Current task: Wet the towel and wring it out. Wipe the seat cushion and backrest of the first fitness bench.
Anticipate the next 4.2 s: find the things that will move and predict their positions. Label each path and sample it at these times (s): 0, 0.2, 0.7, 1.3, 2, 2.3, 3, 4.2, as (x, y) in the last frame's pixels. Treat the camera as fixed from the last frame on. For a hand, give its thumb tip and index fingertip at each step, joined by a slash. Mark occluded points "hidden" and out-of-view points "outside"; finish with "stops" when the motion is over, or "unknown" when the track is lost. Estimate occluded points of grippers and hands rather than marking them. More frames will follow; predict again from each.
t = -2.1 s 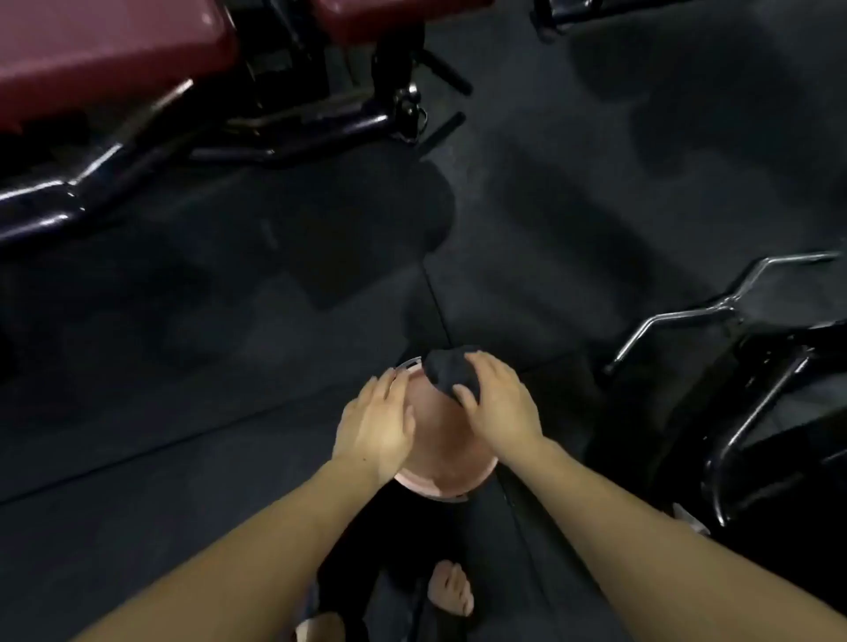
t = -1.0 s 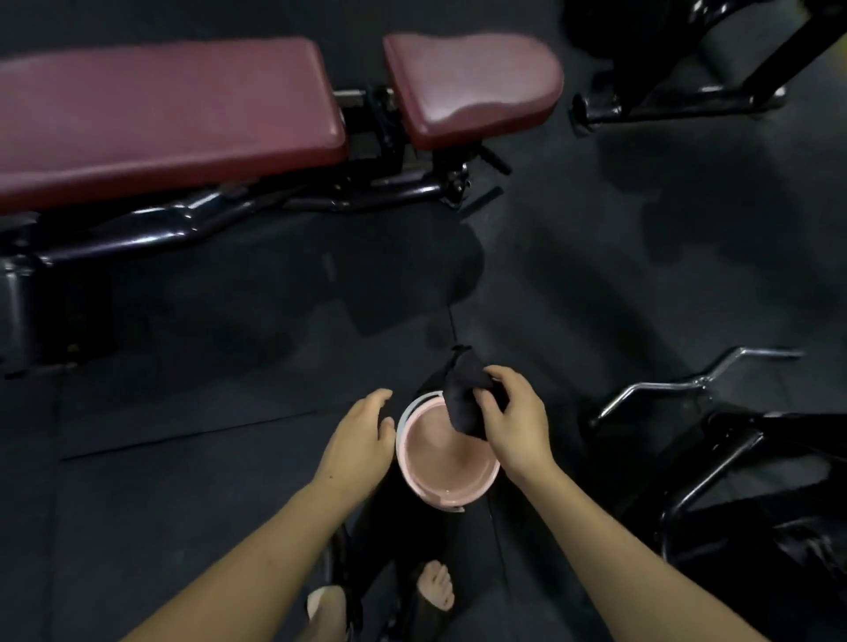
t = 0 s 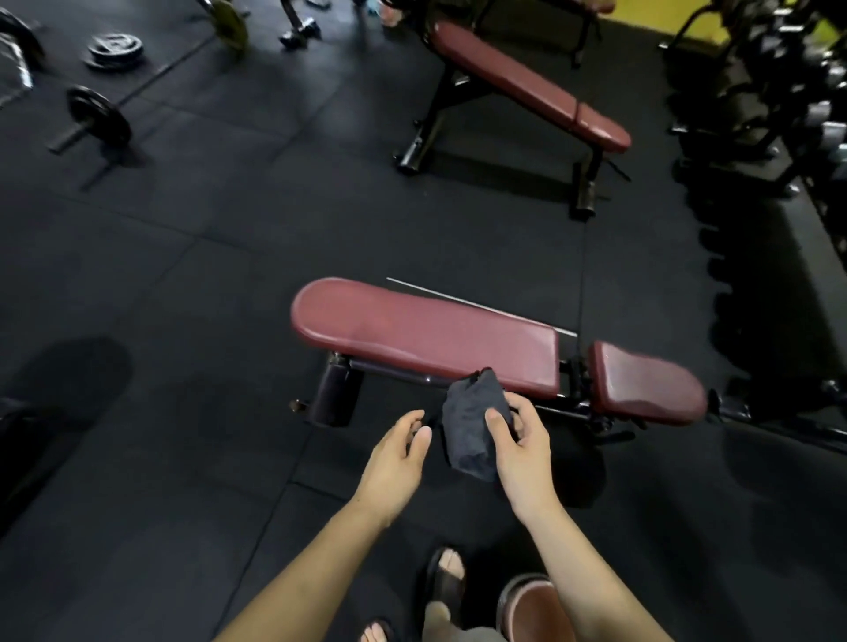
dark gray towel: (475, 424) (442, 378) (407, 310) (357, 282) (342, 295) (335, 285) (302, 307) (398, 293)
left hand: (426, 429)/(423, 411) (414, 386)/(412, 372) (389, 319)/(390, 310) (321, 307)/(325, 300) (310, 321)/(302, 296) (308, 318)/(298, 294) (276, 314)/(280, 303) (315, 309)/(316, 297)
right hand: (490, 411)/(489, 396) (454, 366)/(456, 352) (406, 305)/(413, 291) (356, 293)/(360, 279) (333, 306)/(338, 291) (325, 289)/(333, 279) (297, 317)/(296, 305) (391, 294)/(401, 292)

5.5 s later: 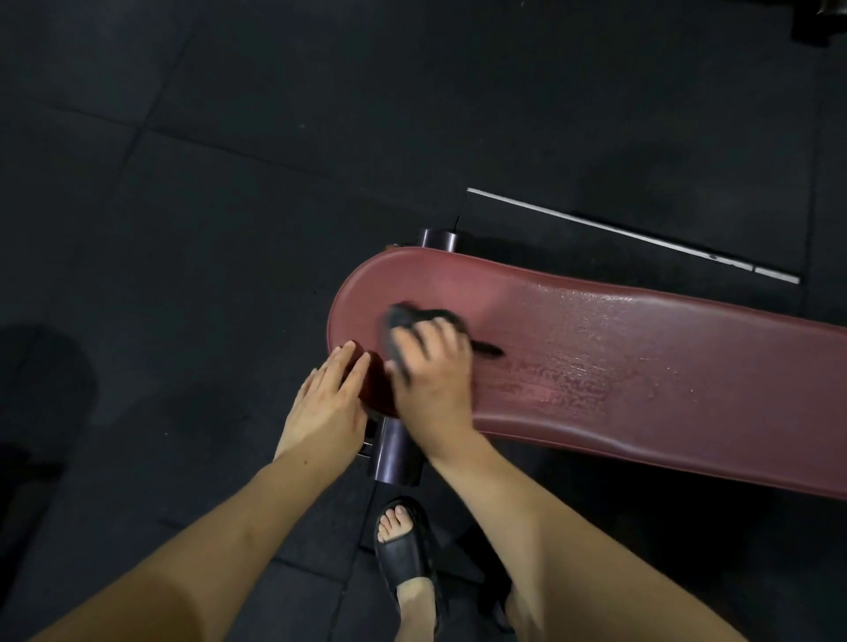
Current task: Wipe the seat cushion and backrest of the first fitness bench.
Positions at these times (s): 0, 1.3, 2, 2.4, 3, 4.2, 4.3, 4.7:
dark gray towel: (418, 332) (433, 255) (473, 366) (565, 385) (604, 313) (643, 376) (705, 391) (547, 390)
left hand: (351, 402)/(360, 352) (331, 391)/(339, 339) (354, 411)/(357, 361) (403, 413)/(410, 366) (464, 383)/(468, 334) (491, 431)/(494, 382) (497, 430)/(500, 382) (489, 453)/(494, 402)
right hand: (400, 358)/(408, 328) (420, 273)/(432, 252) (456, 389)/(464, 364) (558, 408)/(565, 377) (595, 325)/(597, 306) (634, 400)/(637, 372) (689, 409)/(697, 385) (529, 426)/(527, 391)

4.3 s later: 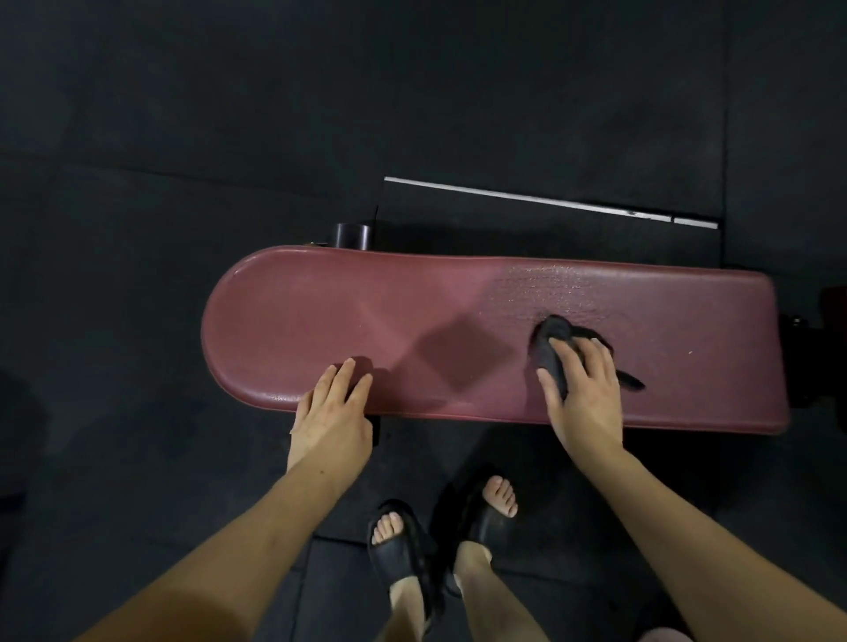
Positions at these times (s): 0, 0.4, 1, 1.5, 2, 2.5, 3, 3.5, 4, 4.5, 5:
dark gray towel: (559, 348) (406, 367) (510, 335) (656, 296) (689, 282) (662, 279) (770, 359) (751, 366) (744, 365) (692, 386) (568, 369)
left hand: (357, 411)/(362, 365) (353, 433)/(358, 385) (428, 422)/(433, 378) (486, 370)/(488, 327) (536, 365)/(542, 322) (571, 360)/(572, 320) (632, 370)/(640, 331) (607, 405)/(618, 365) (566, 420)/(574, 378) (534, 428)/(537, 384) (498, 436)/(505, 386)
right hand: (543, 367)/(555, 344) (390, 403)/(390, 370) (489, 358)/(497, 334) (630, 310)/(644, 297) (677, 295)/(683, 276) (658, 294)/(661, 271) (753, 374)/(764, 354) (728, 381)/(741, 363) (726, 382)/(745, 363) (674, 405)/(685, 380) (568, 394)/(565, 365)

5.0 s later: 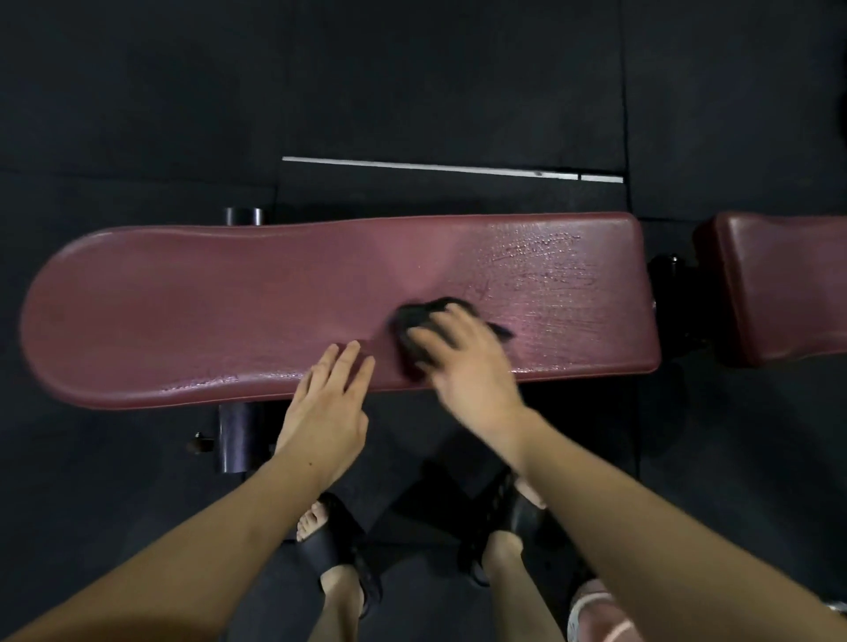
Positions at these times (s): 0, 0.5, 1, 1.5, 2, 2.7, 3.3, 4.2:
dark gray towel: (426, 328) (366, 284) (414, 246) (608, 233) (650, 349) (827, 272) (782, 219) outside
left hand: (356, 406)/(364, 353) (347, 389)/(351, 344) (377, 355)/(380, 313) (468, 343)/(472, 301) (584, 381)/(583, 337) (734, 288)/(737, 255) (761, 266)/(746, 229) (776, 280)/(744, 245)
right hand: (428, 354)/(424, 324) (365, 316)/(357, 284) (402, 274)/(404, 247) (598, 252)/(608, 228) (649, 362)/(643, 338) (827, 281)/(823, 258) (792, 241)/(783, 217) outside

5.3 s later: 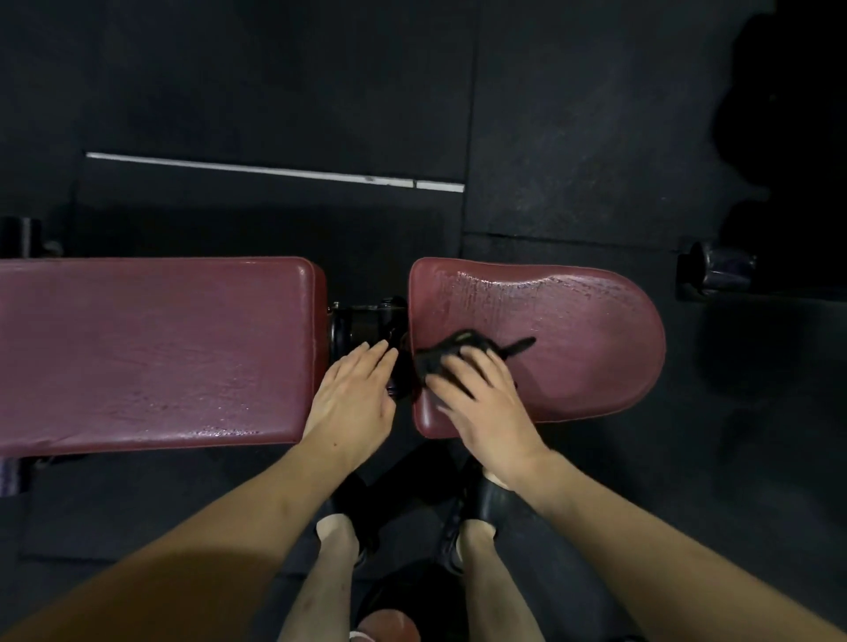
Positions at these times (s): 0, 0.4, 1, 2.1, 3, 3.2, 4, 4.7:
dark gray towel: (453, 359) (429, 311) (466, 374) (639, 314) (560, 363) (545, 295) (460, 361) (437, 438)
left hand: (384, 387)/(389, 342) (365, 389)/(372, 345) (393, 406)/(403, 356) (505, 400)/(519, 351) (450, 402)/(461, 353) (440, 399)/(454, 350) (395, 375)/(402, 328) (333, 418)/(341, 367)
right hand: (445, 398)/(437, 372) (423, 341)/(417, 320) (443, 401)/(446, 374) (627, 328)/(632, 309) (543, 387)/(546, 361) (533, 307)/(537, 291) (449, 396)/(446, 372) (432, 476)/(419, 453)

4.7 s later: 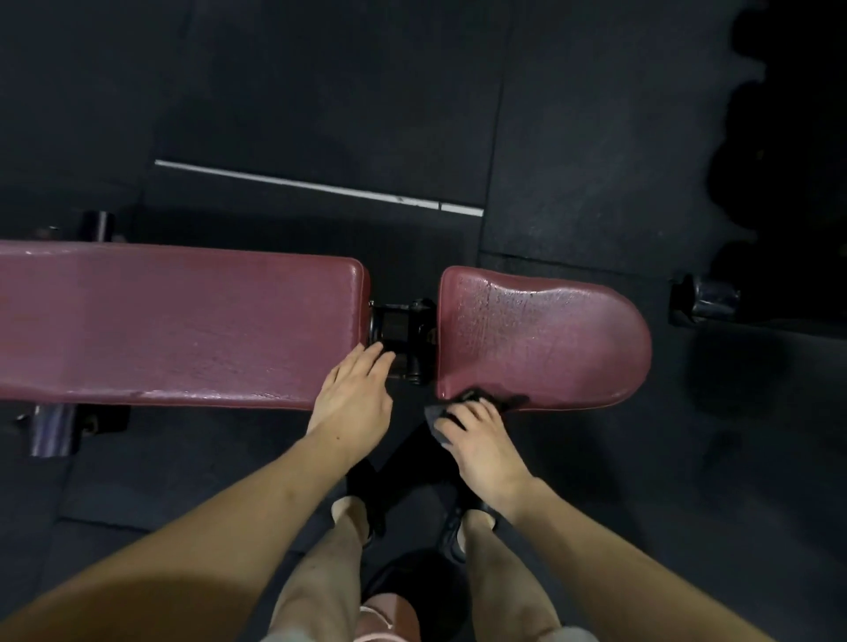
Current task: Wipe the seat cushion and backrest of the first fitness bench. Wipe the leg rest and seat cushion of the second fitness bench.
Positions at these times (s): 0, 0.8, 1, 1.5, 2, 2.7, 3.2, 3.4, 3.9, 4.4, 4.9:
dark gray towel: (457, 414) hidden hidden hidden hidden hidden hidden hidden hidden hidden outside

